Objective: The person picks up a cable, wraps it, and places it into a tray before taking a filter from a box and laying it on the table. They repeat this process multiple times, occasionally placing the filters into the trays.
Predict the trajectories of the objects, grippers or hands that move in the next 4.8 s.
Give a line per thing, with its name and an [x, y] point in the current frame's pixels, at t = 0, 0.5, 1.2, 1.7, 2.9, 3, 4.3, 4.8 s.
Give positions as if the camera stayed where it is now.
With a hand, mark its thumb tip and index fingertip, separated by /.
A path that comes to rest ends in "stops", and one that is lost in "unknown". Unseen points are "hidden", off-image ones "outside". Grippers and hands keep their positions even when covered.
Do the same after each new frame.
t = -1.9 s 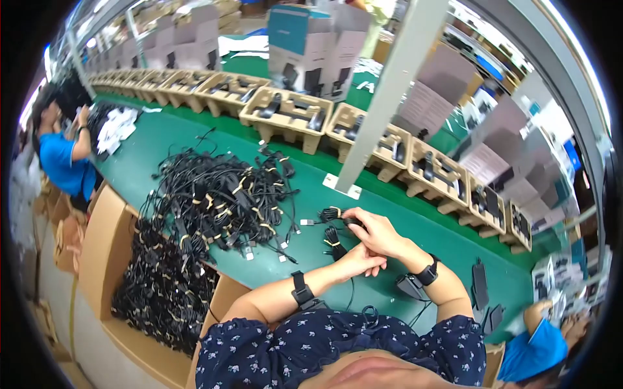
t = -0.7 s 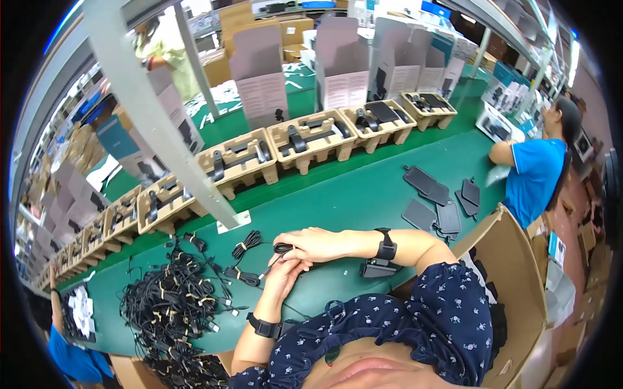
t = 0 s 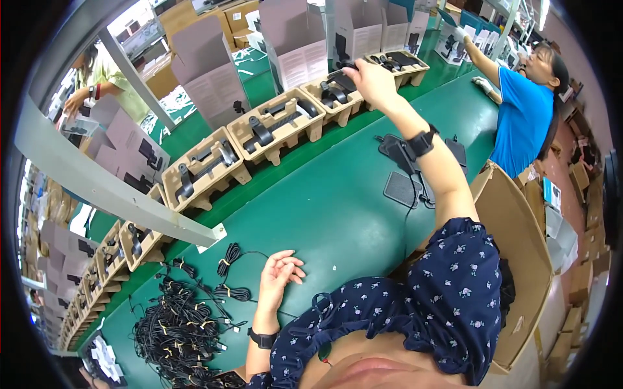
coiled black cable: [348, 67] [318, 94] [310, 94] [331, 96] stops
coiled black cable: [229, 260] [229, 260] [229, 260] [229, 260] [229, 260] [229, 260] [211, 258] [235, 265]
flat black filter panel: [402, 189] [402, 189] [402, 189] [402, 189] [286, 112] [285, 113] [305, 101] [305, 101]
left hand: [292, 264]/[293, 252] [287, 272]/[288, 261] [281, 279]/[281, 267] [274, 274]/[276, 263] [271, 278]/[272, 268] [271, 278]/[272, 268] [285, 261]/[281, 247] [251, 258]/[253, 254]
right hand: [346, 69]/[358, 69] [322, 92]/[325, 86] [312, 95]/[317, 91] [344, 109]/[349, 102] [295, 103]/[298, 96] [294, 102]/[296, 95] [222, 249]/[225, 245] [245, 256]/[242, 250]

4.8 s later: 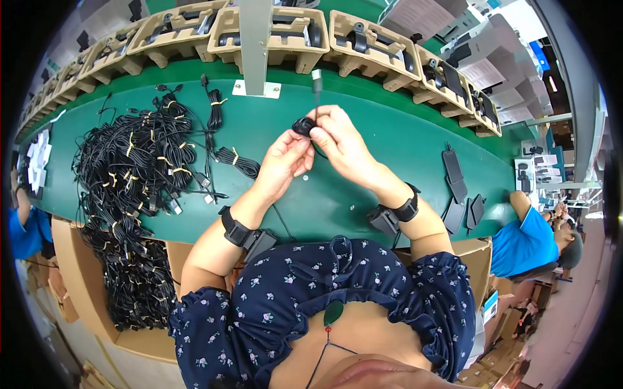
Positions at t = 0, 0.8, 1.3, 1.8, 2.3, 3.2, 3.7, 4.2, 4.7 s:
coiled black cable: [305, 126] [448, 75] [439, 60] [440, 69] [447, 81] [460, 86] stops
flat black filter panel: [451, 163] hidden hidden hidden hidden [425, 138] [440, 79] [420, 67] [428, 68]
left hand: [304, 138]/[308, 136] [322, 168]/[326, 162] [321, 171]/[327, 169] [321, 174]/[325, 171] [320, 170]/[325, 167] [311, 164]/[316, 161] [313, 173]/[317, 169] [311, 183]/[316, 176] [323, 182]/[329, 173]
right hand: [316, 128]/[314, 120] [438, 81]/[439, 73] [437, 66]/[442, 62] [437, 69]/[443, 75] [443, 77]/[445, 76] [430, 153]/[429, 131] [458, 71]/[459, 69] [414, 44]/[416, 40] [372, 65]/[373, 63]

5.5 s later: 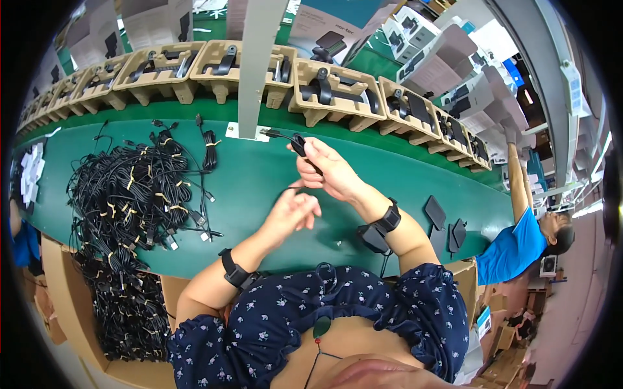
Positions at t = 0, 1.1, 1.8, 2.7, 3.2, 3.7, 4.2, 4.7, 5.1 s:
coiled black cable: [304, 151] [409, 99] [404, 97] [414, 108] stops
flat black filter panel: hidden hidden hidden [436, 210] [436, 210] [394, 184] [367, 90] [370, 95] [383, 97]
left hand: [314, 198]/[314, 181] [297, 205]/[303, 197] [295, 204]/[300, 198] [282, 201]/[286, 196] [284, 199]/[286, 193] [280, 200]/[283, 196] [279, 206]/[284, 200] [270, 203]/[276, 197] [272, 204]/[279, 197]
right hand: [309, 144]/[295, 149] [405, 94]/[414, 96] [394, 91]/[403, 90] [394, 104]/[400, 97] [428, 200]/[439, 184] [389, 181]/[398, 173] [374, 87]/[378, 86] [376, 98]/[388, 96] [206, 144]/[189, 141]

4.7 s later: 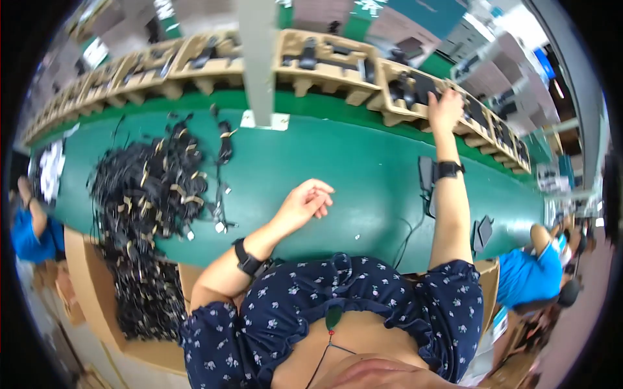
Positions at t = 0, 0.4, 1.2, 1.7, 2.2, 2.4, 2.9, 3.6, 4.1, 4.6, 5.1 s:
coiled black cable: [225, 142] [225, 142] [318, 152] [313, 172] [328, 177] [416, 96] [416, 75] [411, 76] [412, 77] [419, 94] [423, 95]
flat black filter panel: [425, 89] [439, 92] stops
flat black filter panel: [438, 199] [438, 199] [438, 199] [438, 199] [438, 199] [438, 199] [438, 199] [438, 199] [438, 199] [438, 199] [407, 186]
left hand: [324, 196]/[330, 190] [326, 197]/[334, 190] [303, 178]/[286, 149] [306, 170]/[324, 173] [316, 182]/[318, 177] [311, 179]/[312, 171] [307, 190]/[311, 183] [298, 194]/[301, 186] [292, 192]/[296, 184] [285, 188]/[289, 183] [280, 189]/[284, 184]
right hand: [432, 94]/[444, 93] [259, 132]/[241, 129] [328, 160]/[323, 149] [320, 181]/[316, 148] [338, 187]/[327, 169] [417, 100]/[415, 94] [410, 68]/[417, 76] [400, 76]/[408, 76] [410, 80]/[411, 77] [417, 102]/[425, 90] [409, 209]/[421, 174]

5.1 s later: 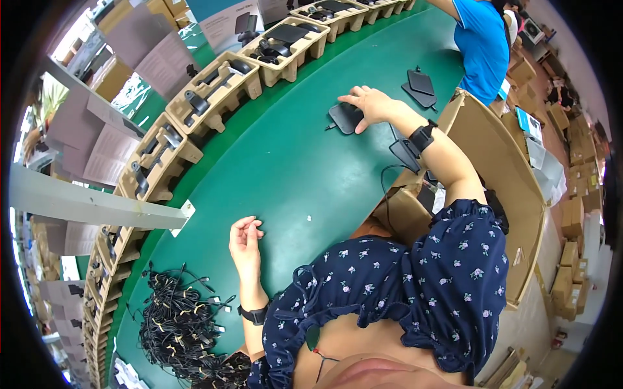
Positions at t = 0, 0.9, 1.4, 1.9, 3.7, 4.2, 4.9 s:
coiled black cable: hidden hidden hidden hidden [167, 320] [191, 261] [213, 252]
bunch of coiled black cables: hidden hidden hidden hidden [176, 335] [195, 305] [195, 305]
flat black filter panel: [347, 117] [209, 72] [220, 81] [209, 81] hidden hidden hidden
left hand: [254, 225]/[254, 219] [254, 237]/[252, 229] [250, 241]/[249, 233] [246, 244]/[245, 237] [253, 233]/[250, 227] [221, 253]/[204, 231] [215, 254]/[199, 244]
right hand: [363, 132]/[343, 98] [221, 54]/[215, 60] [221, 74]/[223, 74] [209, 71]/[211, 72] [180, 304]/[176, 315] [200, 259]/[170, 246] [215, 270]/[195, 251]

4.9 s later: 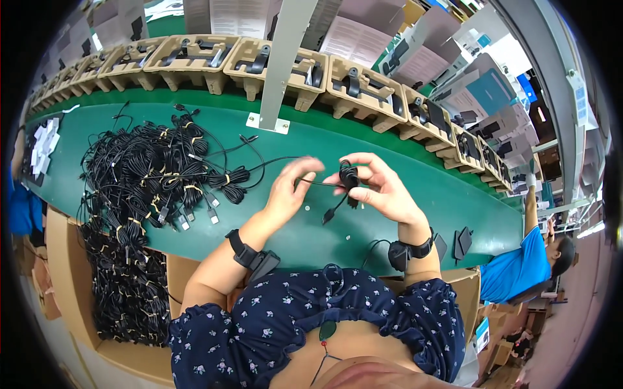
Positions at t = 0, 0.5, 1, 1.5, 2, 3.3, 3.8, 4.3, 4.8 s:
coiled black cable: [349, 180] [322, 216] [428, 123] [429, 113] [422, 107] [431, 117] stops
bunch of coiled black cables: [232, 183] [232, 183] [232, 183] [232, 183] [232, 183] hidden [227, 173] [204, 174] [233, 173]
flat black filter panel: [464, 240] [464, 240] [464, 240] [464, 240] [464, 240] [450, 223] [447, 141] [412, 92] [389, 86]
left hand: [318, 180]/[315, 157] [335, 207]/[331, 220] [320, 198]/[323, 192] [316, 207]/[319, 198] [315, 209]/[318, 199] [275, 171]/[274, 161] [227, 184]/[225, 160] [201, 196]/[198, 169] [239, 179]/[228, 165]
right hand: [353, 192]/[348, 161] [329, 223]/[320, 194] [427, 130]/[428, 128] [428, 105]/[438, 111] [418, 100]/[423, 104] [435, 224]/[446, 215] [447, 139]/[450, 132] [413, 82]/[410, 74] [391, 94]/[395, 85]

